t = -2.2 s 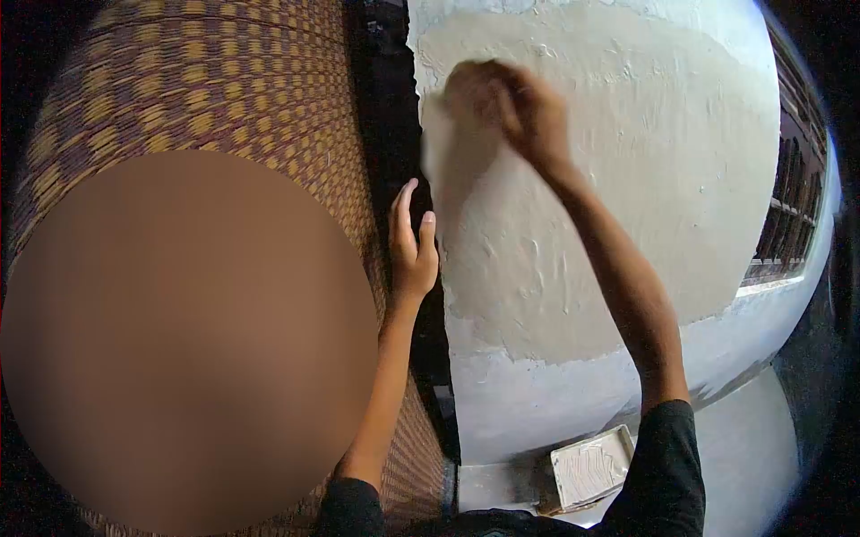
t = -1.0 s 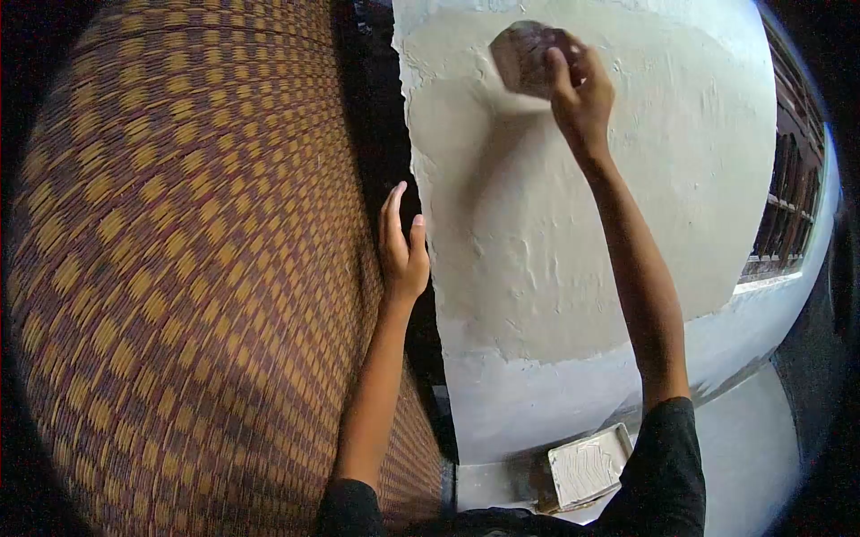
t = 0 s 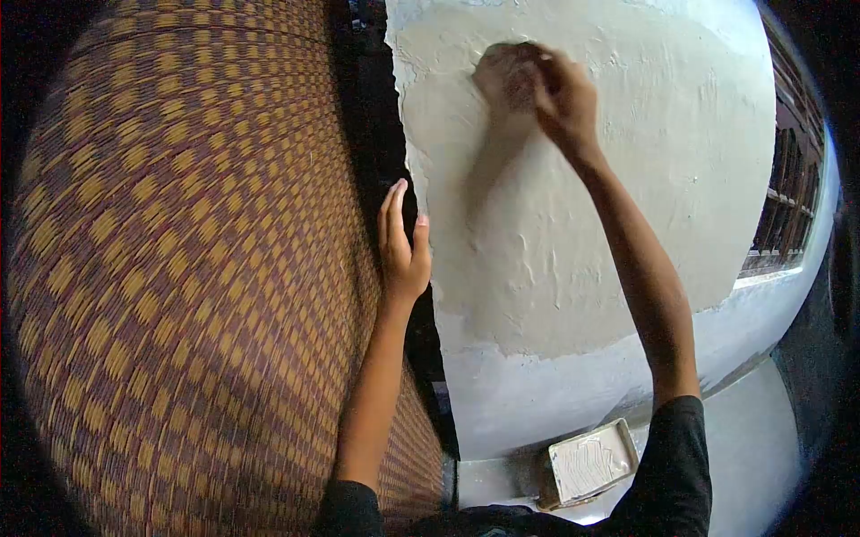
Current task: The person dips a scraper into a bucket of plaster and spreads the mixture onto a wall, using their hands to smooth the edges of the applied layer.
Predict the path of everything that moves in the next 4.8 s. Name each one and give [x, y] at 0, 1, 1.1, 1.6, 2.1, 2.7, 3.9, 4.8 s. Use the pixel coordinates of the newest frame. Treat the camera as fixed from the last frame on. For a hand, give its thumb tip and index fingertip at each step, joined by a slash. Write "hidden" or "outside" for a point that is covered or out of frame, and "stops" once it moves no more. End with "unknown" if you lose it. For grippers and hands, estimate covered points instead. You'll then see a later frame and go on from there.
reddish plastic plaster scraper: [509, 77] [505, 64] [454, 116] [472, 117] [471, 133] [492, 111] [589, 105] [618, 355]
right hand: [536, 66]/[535, 46] [527, 60]/[530, 41] [484, 100]/[479, 76] [506, 106]/[510, 81] [512, 124]/[506, 96] [526, 105]/[527, 82] [600, 109]/[604, 94] [634, 355]/[630, 347]

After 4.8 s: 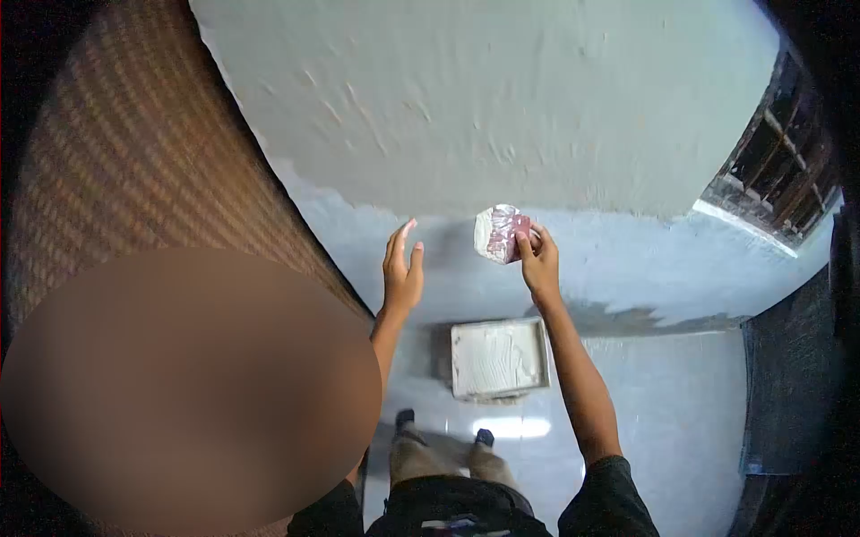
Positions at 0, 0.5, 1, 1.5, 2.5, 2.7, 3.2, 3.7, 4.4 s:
reddish plastic plaster scraper: [501, 234] [521, 359] [493, 335] [495, 395] [503, 382] [513, 380] [519, 349] [455, 231] [283, 93]
left hand: [420, 249]/[413, 227] [452, 367]/[448, 356] [454, 397]/[448, 390] [454, 399]/[446, 393] [448, 404]/[442, 398] [448, 401]/[443, 395] [441, 353]/[437, 344] [335, 242]/[328, 221] [231, 127]/[226, 107]
right hand: [521, 239]/[521, 229] [529, 357]/[529, 353] [497, 340]/[493, 336] [503, 397]/[492, 395] [501, 376]/[496, 375] [507, 377]/[506, 376] [519, 341]/[510, 338] [469, 232]/[456, 221] [300, 106]/[297, 103]

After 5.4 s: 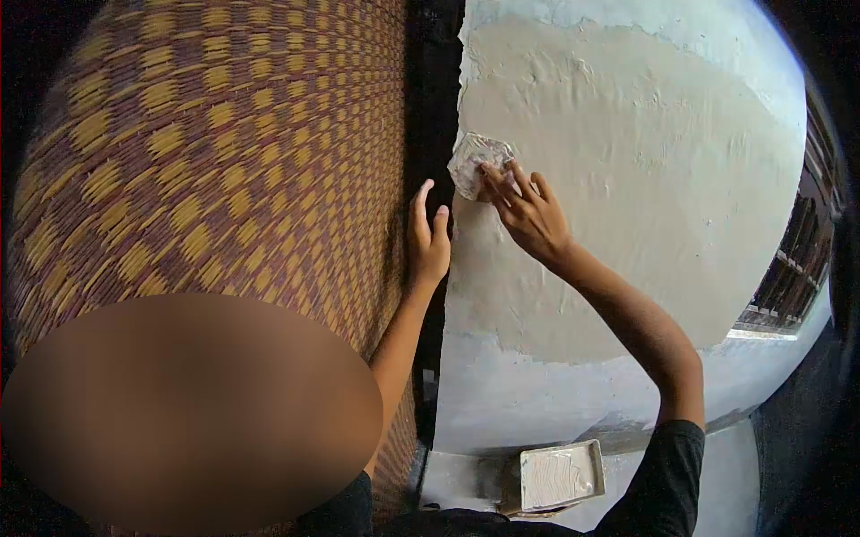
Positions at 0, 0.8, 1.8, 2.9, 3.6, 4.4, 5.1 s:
reddish plastic plaster scraper: [481, 166] [490, 176] [477, 178] [526, 90] [483, 188] [553, 163] [553, 140]
right hand: [504, 202]/[487, 175] [510, 179]/[499, 156] [491, 169]/[474, 145] [534, 97]/[532, 74] [515, 183]/[514, 165] [577, 170]/[585, 161] [561, 144]/[569, 139]

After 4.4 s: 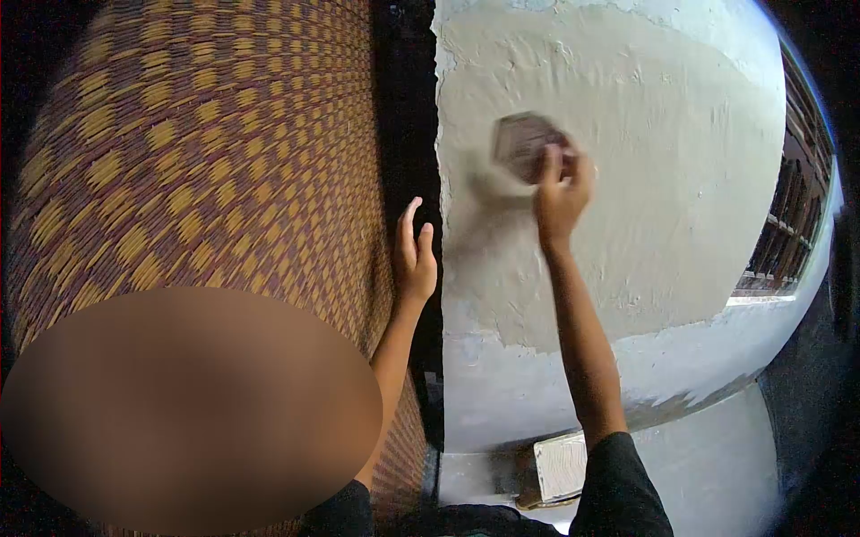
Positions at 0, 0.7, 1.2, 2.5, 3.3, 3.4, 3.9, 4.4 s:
reddish plastic plaster scraper: [528, 146] [525, 123] [467, 180] [513, 161] [494, 192] [533, 168] [621, 210] [608, 332]
left hand: [426, 224]/[418, 200] [429, 226]/[420, 200] [434, 231]/[426, 205] [439, 237]/[427, 213] [464, 268]/[444, 242] [466, 273]/[447, 247] [486, 297]/[471, 270] [558, 348]/[547, 328]
right hand: [554, 150]/[561, 141] [534, 126]/[542, 120] [497, 171]/[503, 157] [538, 168]/[540, 153] [523, 182]/[522, 164] [554, 171]/[555, 156] [641, 212]/[640, 205] [622, 326]/[617, 318]

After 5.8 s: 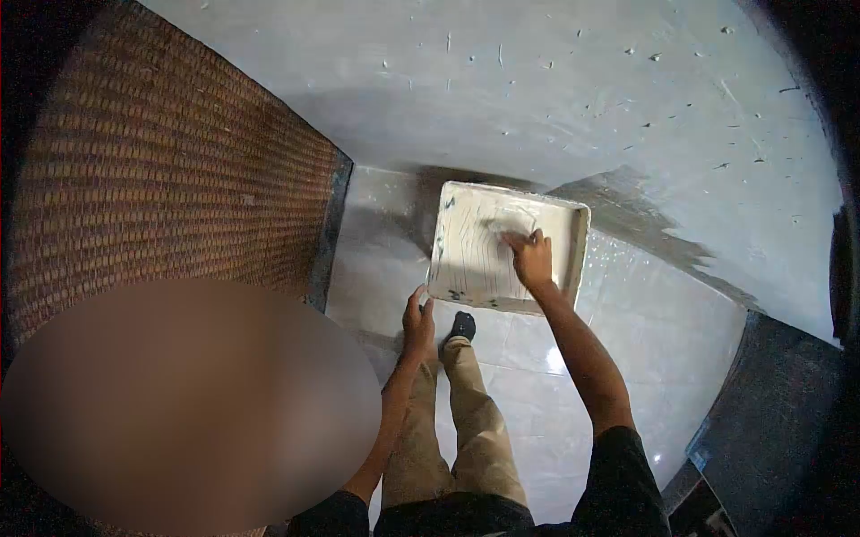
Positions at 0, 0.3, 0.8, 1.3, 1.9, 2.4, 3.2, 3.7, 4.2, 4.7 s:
reddish plastic plaster scraper: [509, 226] [502, 303] [500, 295] [508, 288] [556, 272] [478, 34] hidden hidden hidden hidden
left hand: [429, 300]/[423, 286] [428, 290]/[422, 276] [423, 290]/[419, 275] [405, 296]/[402, 280] [423, 261]/[422, 232] [163, 85]/[184, 31] unknown
right hand: [516, 247]/[507, 238] [515, 309]/[500, 300] [509, 294]/[497, 286] [512, 277]/[501, 270] [560, 262]/[546, 252] [612, 111]/[539, 38] unknown

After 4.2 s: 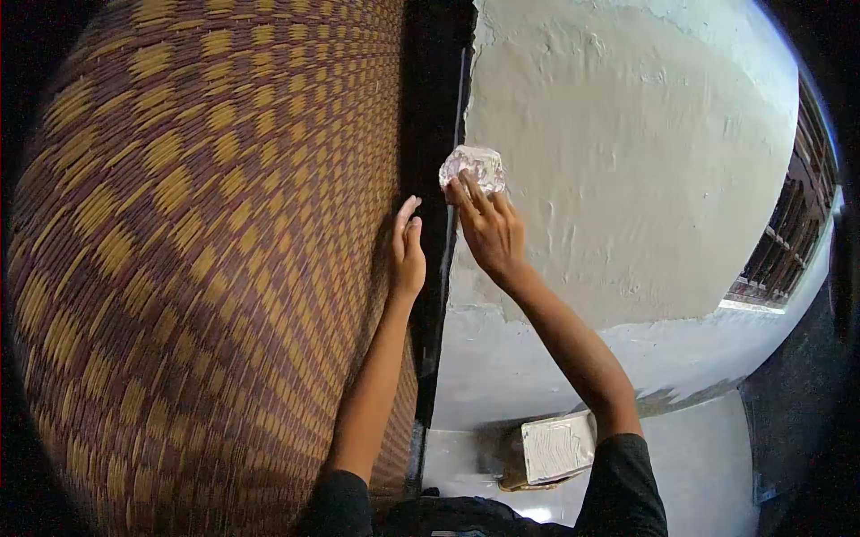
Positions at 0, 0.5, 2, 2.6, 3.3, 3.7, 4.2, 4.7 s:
reddish plastic plaster scraper: [472, 172] [471, 184] [534, 117] [536, 114] [492, 225] [499, 220] [533, 209] [488, 226]
left hand: [413, 218]/[414, 198] [404, 217]/[407, 197] [411, 224]/[413, 204] [411, 225]/[413, 205] [422, 230]/[424, 209] [425, 231]/[427, 211] unknown
right hand: [469, 208]/[457, 179] [468, 221]/[458, 196] [547, 127]/[548, 107] [555, 128]/[559, 107] [516, 221]/[516, 208] [522, 220]/[525, 209] [544, 216]/[549, 204] [517, 223]/[518, 208]

